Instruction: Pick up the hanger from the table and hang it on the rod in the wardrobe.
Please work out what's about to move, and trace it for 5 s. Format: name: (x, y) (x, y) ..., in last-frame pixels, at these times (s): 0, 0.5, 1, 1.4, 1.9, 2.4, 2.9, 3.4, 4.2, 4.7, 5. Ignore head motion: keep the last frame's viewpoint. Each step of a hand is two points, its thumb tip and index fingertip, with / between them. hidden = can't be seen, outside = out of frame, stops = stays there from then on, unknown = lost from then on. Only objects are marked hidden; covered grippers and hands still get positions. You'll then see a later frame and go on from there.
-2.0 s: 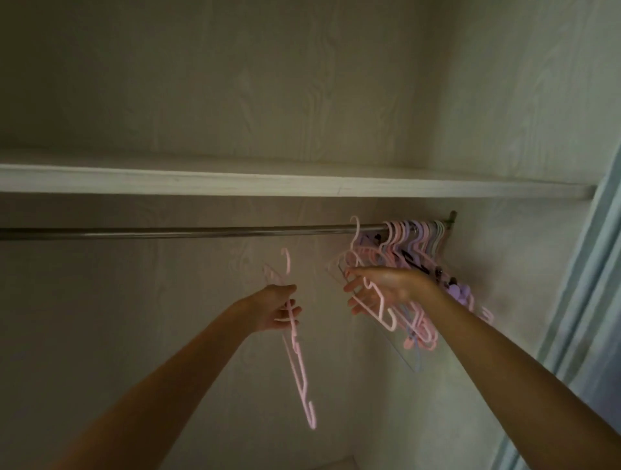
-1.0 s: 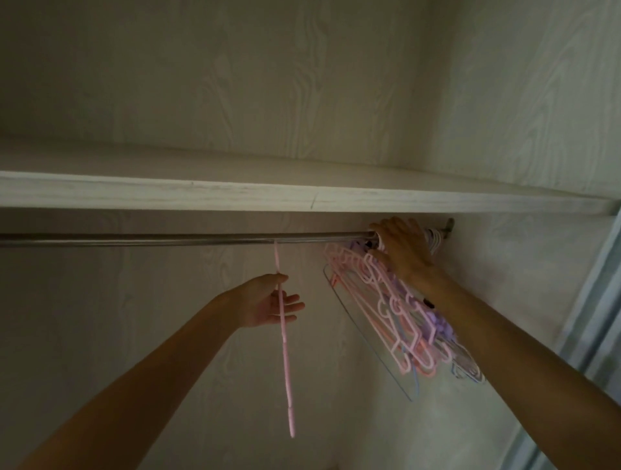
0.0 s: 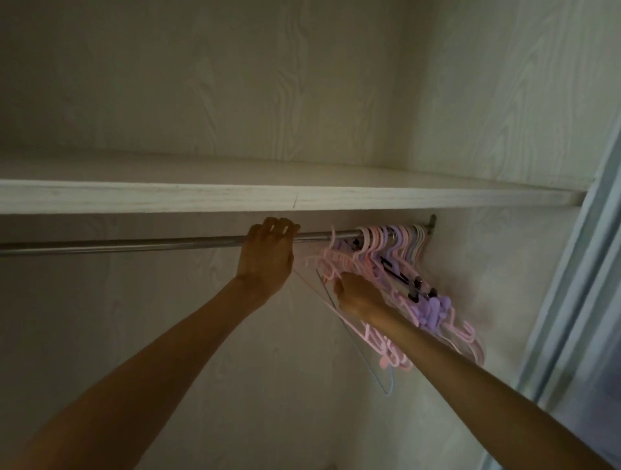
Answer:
pink plastic hanger: (344, 302) (343, 306) (374, 300) (375, 302) (375, 302) hidden hidden hidden hidden hidden hidden
left hand: (286, 245)/(298, 221) (276, 256)/(289, 224) (281, 255)/(287, 230) (281, 278)/(283, 230) outside/(466, 467) outside outside outside outside outside outside
right hand: (338, 278)/(341, 285) (314, 243)/(318, 213) (352, 249)/(351, 232) (396, 274)/(388, 258) outside outside outside outside outside outside outside

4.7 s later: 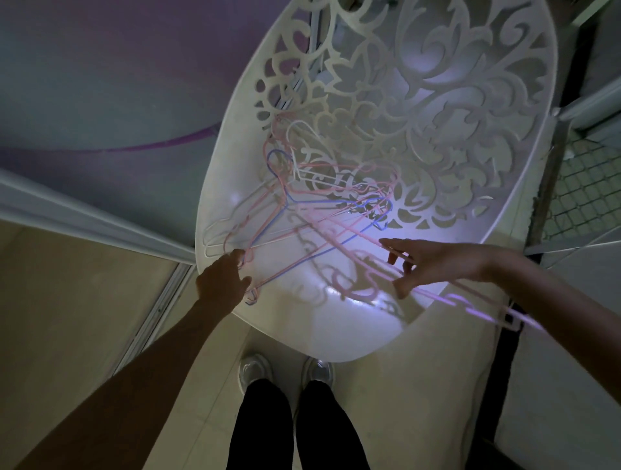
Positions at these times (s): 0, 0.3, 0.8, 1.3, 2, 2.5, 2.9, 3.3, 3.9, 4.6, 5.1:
pink plastic hanger: (408, 271) (435, 254) (416, 236) (403, 287) (439, 294) (385, 411) hidden hidden hidden hidden hidden
blue wire hanger: (299, 225) (294, 232) (299, 224) (302, 239) (290, 235) outside hidden hidden hidden hidden hidden
pink wire hanger: (293, 221) (285, 230) (291, 222) (299, 241) (298, 236) outside hidden hidden hidden hidden hidden
left hand: (251, 274)/(241, 252) (250, 257)/(242, 230) (265, 240)/(251, 215) (279, 238)/(285, 245) (277, 262)/(290, 269) unknown
right hand: (389, 296)/(374, 244) (447, 283)/(390, 262) (408, 258)/(408, 217) (377, 286)/(415, 254) (397, 283)/(409, 261) outside/(306, 437) unknown

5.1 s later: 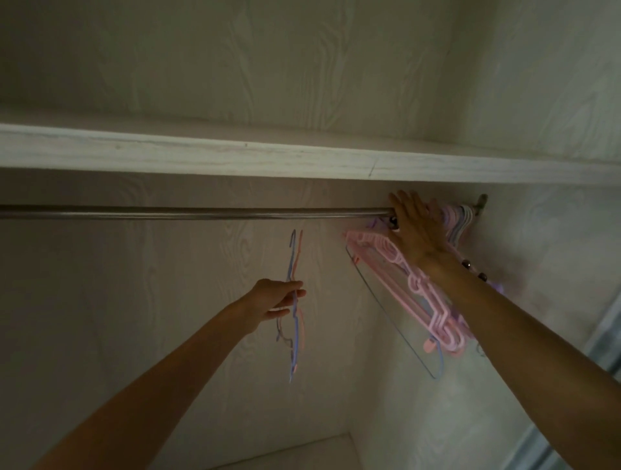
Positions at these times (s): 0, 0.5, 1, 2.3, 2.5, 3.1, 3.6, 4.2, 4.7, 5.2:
blue wire hanger: (291, 318) (308, 359) (302, 371) (286, 340) (288, 338) (324, 336) (343, 291) (349, 302) (379, 295) (384, 298)
pink wire hanger: (298, 312) (315, 360) (346, 357) (354, 302) (391, 299) (410, 323) stops
left hand: (301, 282)/(303, 289) (323, 344)/(323, 338) (294, 332)/(297, 335) (285, 295)/(288, 297) (289, 297)/(291, 298) (326, 299)/(323, 296) (301, 227)/(304, 213) (285, 220)/(298, 198) (282, 224)/(298, 196) (287, 234)/(294, 197)
right hand: (386, 228)/(395, 194) (303, 309)/(302, 317) (338, 310)/(326, 310) (356, 229)/(360, 203) (382, 228)/(383, 201) (317, 318)/(317, 327) (342, 282)/(333, 292) (327, 226)/(339, 194) (382, 245)/(387, 216) (394, 250)/(401, 217)

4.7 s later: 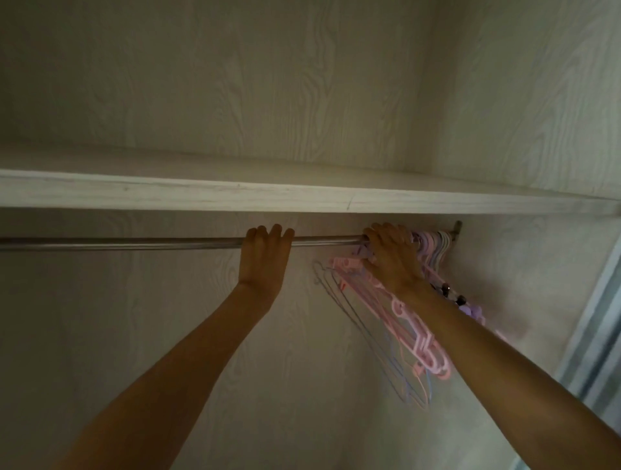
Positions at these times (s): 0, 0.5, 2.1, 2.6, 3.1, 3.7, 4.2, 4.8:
left hand: (271, 252)/(286, 225) (276, 262)/(282, 226) outside outside outside outside outside outside
right hand: (367, 270)/(371, 242) (379, 275)/(383, 243) outside outside outside outside outside outside

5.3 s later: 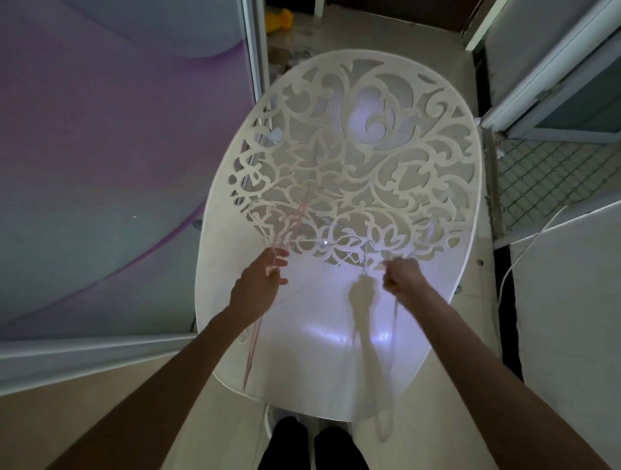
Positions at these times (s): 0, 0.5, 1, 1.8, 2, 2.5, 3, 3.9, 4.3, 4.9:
pink wire hanger: (270, 281) (302, 283) (300, 302) (295, 303) (310, 318) (311, 366) (281, 453) hidden hidden hidden
white wire hanger: (386, 315) (391, 330) (395, 336) (445, 309) (468, 332) (494, 351) (516, 422) hidden hidden hidden
left hand: (281, 267)/(292, 259) (288, 254)/(302, 259) (289, 277)/(295, 266) (281, 270)/(284, 259) (294, 290)/(296, 280) (290, 348)/(288, 325) (250, 444)/(249, 393) unknown
right hand: (387, 266)/(384, 264) (397, 286)/(383, 284) (393, 297)/(379, 296) (430, 278)/(422, 282) (437, 291)/(428, 299) (471, 308)/(456, 308) (498, 344)/(477, 345) unknown

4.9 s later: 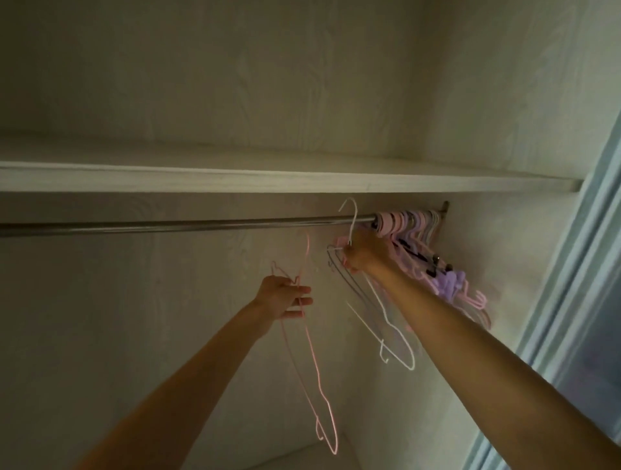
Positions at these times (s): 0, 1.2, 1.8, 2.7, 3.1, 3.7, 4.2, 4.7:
pink wire hanger: (306, 344) (306, 316) (355, 307) (340, 294) (370, 292) hidden hidden hidden
white wire hanger: (369, 296) (370, 294) (384, 295) (384, 295) (384, 295) hidden hidden hidden
left hand: (305, 292)/(297, 285) (310, 268)/(303, 267) (350, 261)/(347, 260) (302, 244)/(305, 208) (303, 245)/(305, 208) (391, 329)/(392, 316) outside outside
right hand: (347, 254)/(349, 246) (367, 232)/(372, 205) (344, 292)/(344, 302) (338, 238)/(341, 206) (366, 239)/(368, 206) (456, 326)/(452, 326) outside outside

